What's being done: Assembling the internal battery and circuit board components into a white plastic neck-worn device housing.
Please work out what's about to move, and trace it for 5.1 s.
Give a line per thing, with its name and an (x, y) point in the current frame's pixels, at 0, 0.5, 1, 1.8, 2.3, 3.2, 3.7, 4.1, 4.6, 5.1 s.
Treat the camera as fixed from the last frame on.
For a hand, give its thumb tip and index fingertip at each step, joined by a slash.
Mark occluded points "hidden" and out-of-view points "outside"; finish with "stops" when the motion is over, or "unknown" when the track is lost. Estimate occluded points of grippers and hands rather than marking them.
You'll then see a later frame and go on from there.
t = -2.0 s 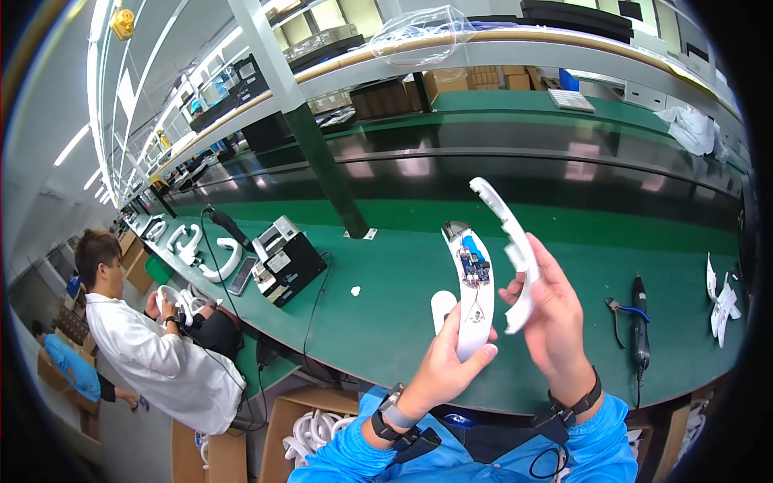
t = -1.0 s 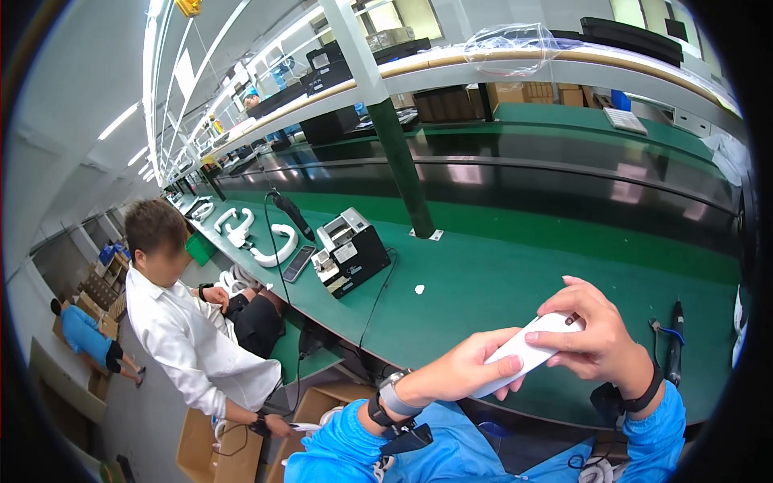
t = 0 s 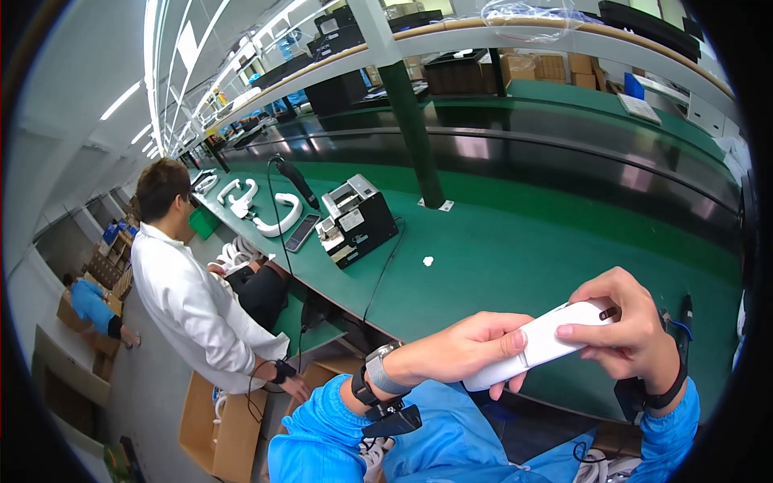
white U-shaped neck device housing: (507, 365) (502, 365) (500, 366) (493, 345) (499, 337) (609, 278) (613, 290) (593, 300) (589, 297) (598, 308)
white slotted plastic cover panel: (560, 332) (548, 335) (549, 341) (531, 311) (534, 302) (633, 237) (629, 243) (593, 258) (591, 255) (603, 269)
left hand: (530, 330)/(548, 345) (516, 348)/(532, 354) (518, 359)/(538, 356) (509, 320)/(527, 330) (516, 311)/(528, 327) (599, 298)/(598, 279) (600, 303)/(604, 284) (594, 269)/(592, 237) (592, 271)/(590, 235) (599, 279)/(604, 256)
right hand: (576, 357)/(559, 336) (566, 354)/(544, 338) (563, 362)/(542, 344) (561, 321)/(534, 300) (561, 313)/(538, 292) (634, 263)/(616, 246) (630, 272)/(617, 255) (611, 292)/(579, 291) (610, 289)/(576, 298) (620, 282)/(588, 289)

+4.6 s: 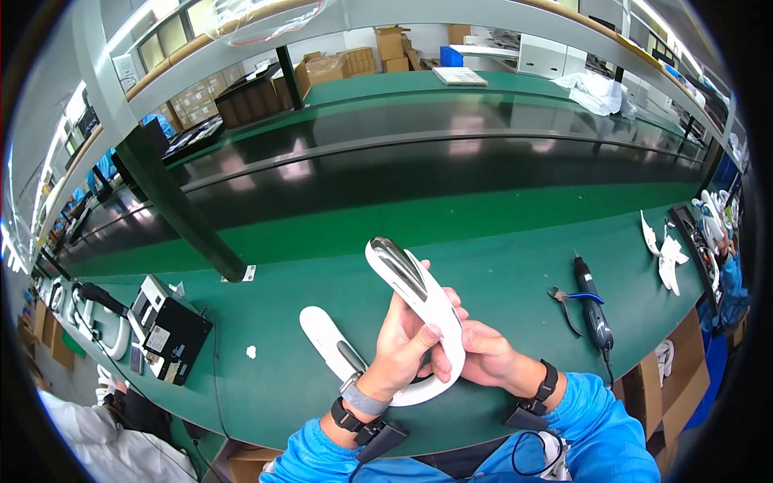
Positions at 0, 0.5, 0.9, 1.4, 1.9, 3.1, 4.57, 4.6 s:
white U-shaped neck device housing: (451, 348) (468, 360) (468, 368) (459, 371) (451, 354) (451, 354) (444, 316) (443, 313)
white slotted plastic cover panel: (435, 296) (458, 311) (462, 323) (458, 326) (448, 310) (451, 309) (431, 312) (425, 308)
left hand: (442, 327)/(425, 265) (455, 340)/(453, 283) (442, 341)/(443, 278) (443, 345)/(442, 279) (444, 328)/(432, 264) (461, 339)/(440, 294) (376, 240)/(403, 223) (374, 239)/(398, 224)
right hand: (476, 328)/(434, 349) (488, 320)/(445, 339) (466, 358)/(440, 355) (458, 365)/(436, 359) (469, 322)/(430, 334) (471, 331)/(433, 347) (438, 375)/(427, 341) (437, 368)/(431, 333)

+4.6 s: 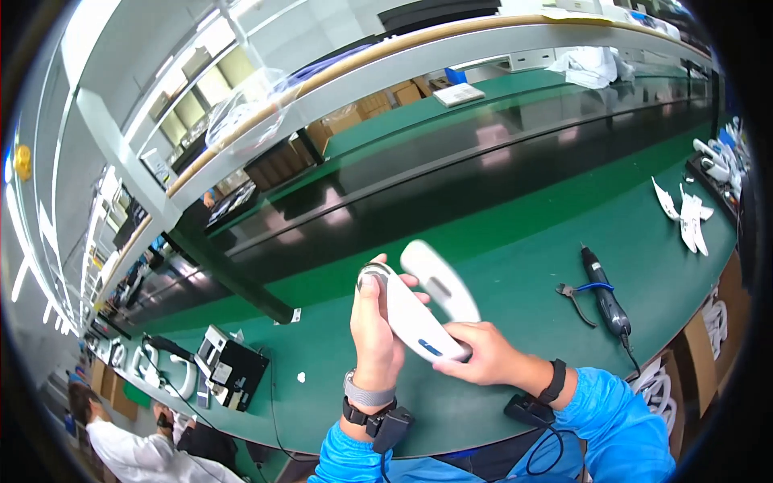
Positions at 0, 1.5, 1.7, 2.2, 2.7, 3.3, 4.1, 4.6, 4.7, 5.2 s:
white U-shaped neck device housing: (432, 324) (425, 327) (425, 327) (436, 325) (433, 318) (469, 282) (395, 281) stops
white slotted plastic cover panel: (417, 321) (401, 296) (407, 297) (416, 296) (430, 304) (490, 275) (432, 282) (438, 287) stops
left hand: (360, 274)/(386, 258) (353, 247)/(407, 226) (342, 262)/(376, 231) (361, 260)/(367, 250) (386, 248)/(417, 218) (426, 255)/(432, 235) (331, 271)/(353, 271) (342, 264)/(363, 264) stops
right hand: (437, 371)/(430, 342) (441, 375)/(440, 350) (448, 365)/(433, 346) (461, 352)/(431, 347) (441, 370)/(431, 341) (456, 308)/(454, 279) (381, 311)/(385, 272) stops

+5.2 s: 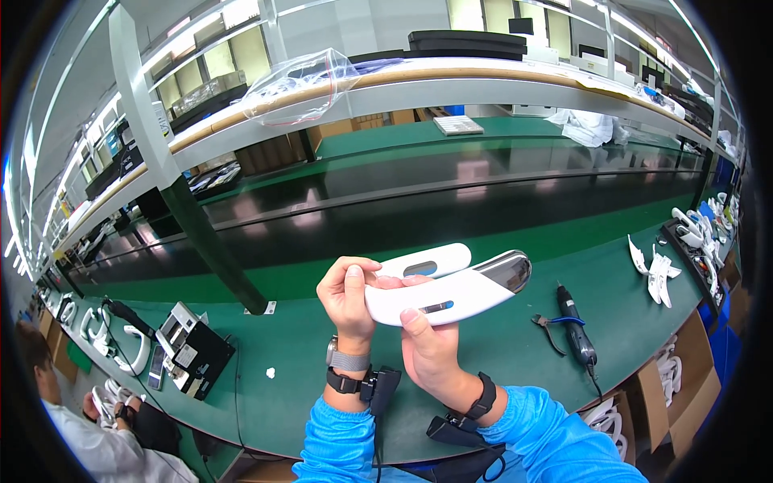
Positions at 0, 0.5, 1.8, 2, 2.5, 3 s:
white U-shaped neck device housing: (414, 290) (414, 289) (410, 296) (410, 295) (403, 296) (391, 310)
white slotted plastic cover panel: (449, 297) (401, 296) (394, 304) stops
left hand: (355, 265)/(374, 269) (326, 261)/(333, 256) (311, 274)/(319, 268) (311, 274)/(319, 268) (307, 273)/(317, 269) (306, 267)/(318, 252)
right hand: (404, 313)/(406, 278) (434, 316)/(433, 314) (438, 322)/(418, 304) (438, 321)/(419, 304) (429, 325)/(414, 308) (408, 351)/(401, 332)

